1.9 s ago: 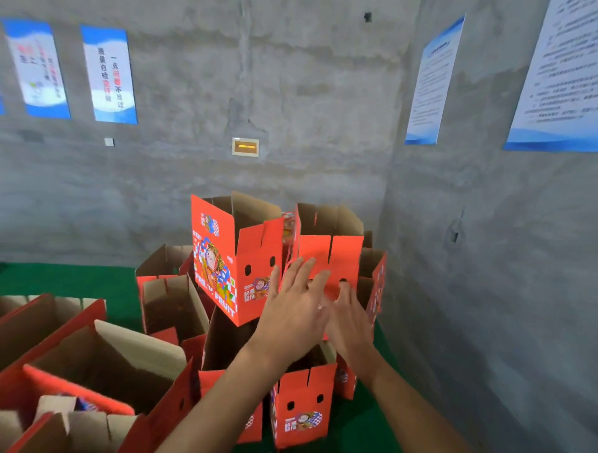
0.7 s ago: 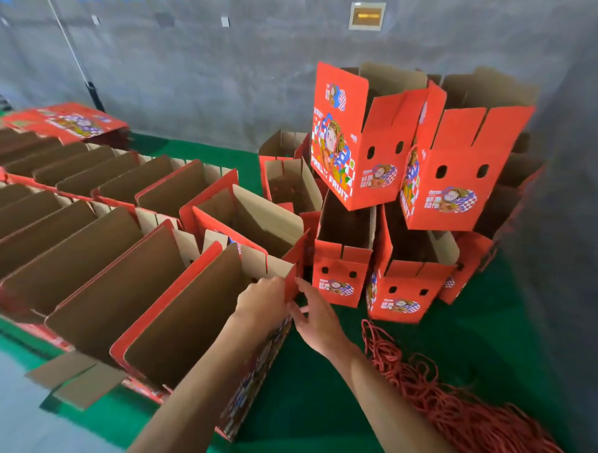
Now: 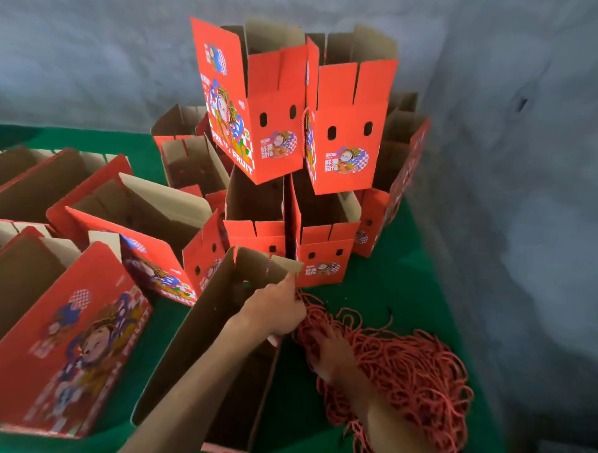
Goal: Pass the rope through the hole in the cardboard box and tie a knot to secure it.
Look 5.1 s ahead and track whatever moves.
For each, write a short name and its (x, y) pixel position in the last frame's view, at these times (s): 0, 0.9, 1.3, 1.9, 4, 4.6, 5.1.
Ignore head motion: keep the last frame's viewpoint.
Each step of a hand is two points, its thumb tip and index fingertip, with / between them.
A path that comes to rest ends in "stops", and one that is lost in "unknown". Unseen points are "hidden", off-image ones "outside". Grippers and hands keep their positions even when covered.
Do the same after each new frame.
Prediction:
red cardboard fruit box: (220, 350) (216, 347) (213, 342) (207, 344) hidden hidden (221, 338)
short red rope: hidden (339, 278) (286, 364) (277, 370) (285, 327) (278, 372) (285, 373)
left hand: (298, 302)/(302, 278) (284, 294)/(287, 301) (279, 296)/(280, 306) (266, 298)/(268, 307) unknown
right hand: (309, 346)/(308, 325) (345, 280)/(338, 281) (296, 374)/(293, 362) (275, 377)/(278, 373) (278, 321)/(269, 331) (262, 405)/(269, 420) (302, 373)/(298, 366)

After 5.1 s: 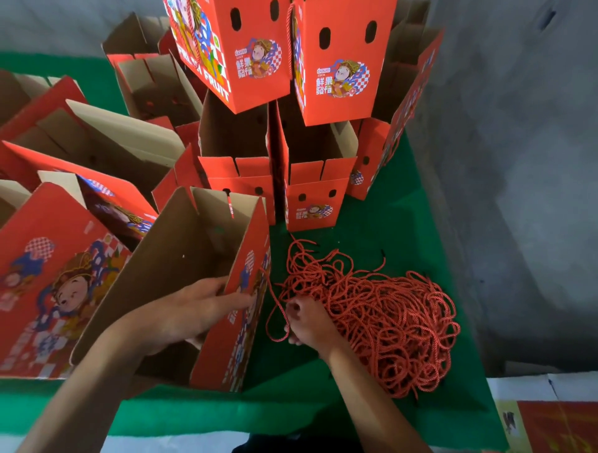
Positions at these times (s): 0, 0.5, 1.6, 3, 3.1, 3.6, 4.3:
red cardboard fruit box: (187, 290) (185, 288) (208, 271) (211, 273) (211, 273) (211, 273) (192, 288)
short red rope: (276, 316) (272, 322) (269, 284) (275, 268) (275, 269) (277, 281) (257, 284)
left hand: (257, 297)/(256, 290) (232, 282)/(238, 289) (249, 256)/(254, 269) (256, 253)/(264, 271) (252, 246)/(263, 266) (269, 310)/(266, 292) (166, 272)/(207, 250)
right hand: (293, 315)/(288, 309) (267, 295)/(276, 308) (267, 299)/(263, 310) (272, 288)/(263, 302) (271, 288)/(265, 304) (271, 292)/(263, 313) (276, 274)/(270, 278)

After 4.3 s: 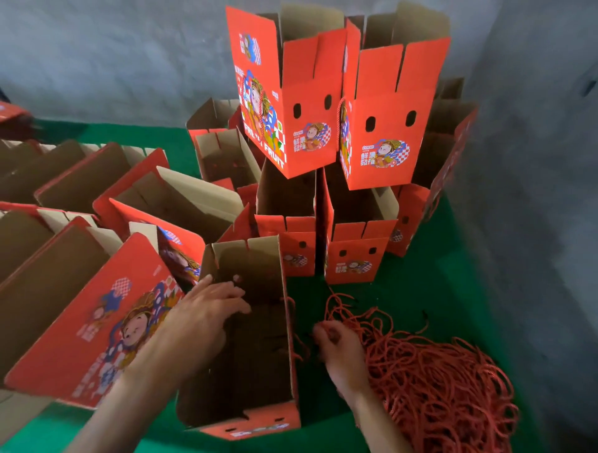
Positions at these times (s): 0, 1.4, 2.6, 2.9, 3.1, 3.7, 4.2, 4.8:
red cardboard fruit box: (243, 336) (280, 344) (262, 334) (258, 332) stops
short red rope: (329, 318) (394, 327) (336, 315) (333, 315) (332, 323) (336, 318) (348, 358) (335, 355)
left hand: (223, 318)/(258, 300) (315, 311)/(324, 292) unknown
right hand: (316, 328)/(310, 331) (400, 320)/(399, 315) (325, 315)/(317, 324) (323, 315)/(317, 322) (321, 329)/(322, 351) (383, 299)/(374, 291) (365, 370)/(359, 361) (340, 366)/(337, 371)

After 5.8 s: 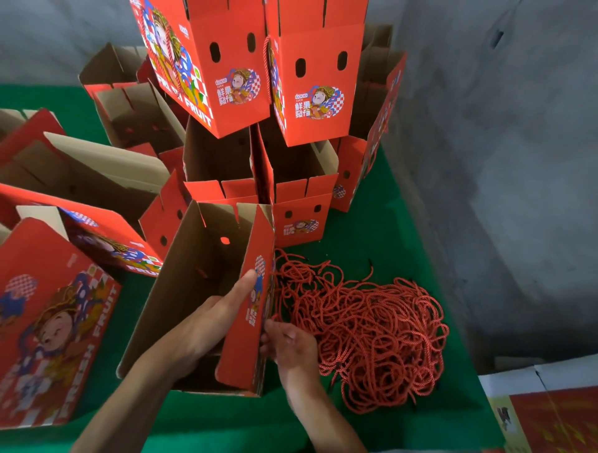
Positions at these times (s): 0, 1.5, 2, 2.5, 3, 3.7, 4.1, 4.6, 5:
red cardboard fruit box: (207, 299) (249, 296) (398, 262) (389, 240) (392, 209) (374, 214) stops
red cardboard fruit box: (49, 318) (49, 318) (49, 318) (49, 318) (49, 318) (49, 318) (49, 318) (49, 318) outside
short red rope: hidden hidden hidden hidden hidden hidden (326, 303) (234, 342) (228, 348)
left hand: (257, 273)/(271, 313) (304, 309)/(313, 307) (507, 291)/(477, 279) (438, 260)/(442, 235) (409, 235)/(416, 235) (369, 234)/(382, 200) (281, 281)/(277, 250) (117, 308)/(95, 277) (3, 301)/outside
right hand: (268, 324)/(261, 335) (251, 383)/(288, 324) (376, 340)/(414, 308) (419, 278)/(425, 267) (418, 252)/(427, 245) (381, 284)/(382, 272) (322, 303)/(324, 305) (219, 269)/(221, 288) (205, 267)/(198, 281)

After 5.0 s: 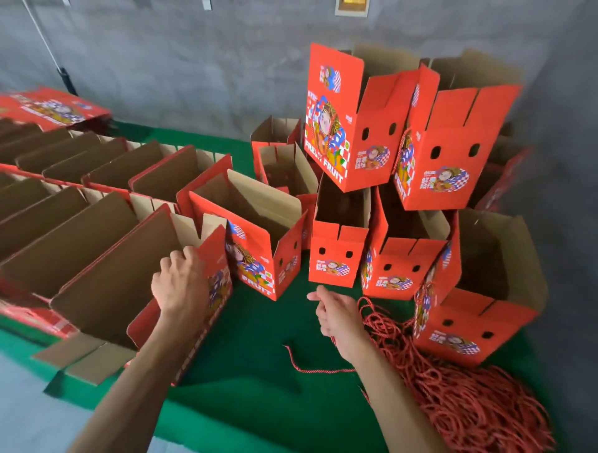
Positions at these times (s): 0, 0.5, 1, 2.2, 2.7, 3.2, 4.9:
red cardboard fruit box: (145, 294) (208, 316) (266, 337) (263, 333) (259, 333) (262, 329) hidden
short red rope: (322, 369) (340, 369) (365, 374) (359, 380) (351, 374) (352, 373) (361, 351)
left hand: (193, 274)/(187, 259) (287, 299)/(280, 291) (340, 327)/(340, 318) (320, 319)/(331, 318) (315, 318)/(321, 319) (316, 317)/(327, 317) unknown
right hand: (318, 292)/(309, 301) (344, 306)/(333, 311) (350, 325)/(352, 335) (352, 321)/(348, 323) (343, 320)/(340, 323) (356, 326)/(348, 319) (360, 363)/(364, 381)

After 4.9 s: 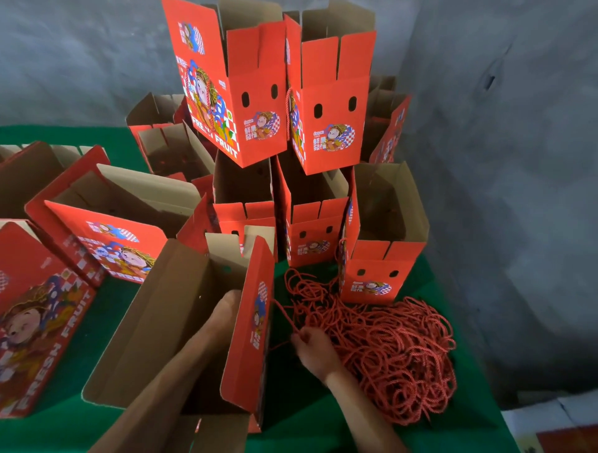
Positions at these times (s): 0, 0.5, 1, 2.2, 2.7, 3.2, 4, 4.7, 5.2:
red cardboard fruit box: hidden (195, 327) (193, 333) (209, 332) (210, 335) (211, 338) (222, 332) (282, 326) (264, 340)
short red rope: (290, 322) (297, 307) (287, 356) (288, 346) (295, 347) (290, 349) hidden hidden hidden
right hand: (291, 334)/(297, 350) (319, 314)/(315, 309) (308, 357)/(312, 367) (282, 359)/(279, 369) (294, 354)/(286, 358) (311, 381)/(309, 371) (286, 349)/(281, 337) (373, 332)/(370, 330) (344, 329)/(345, 318)

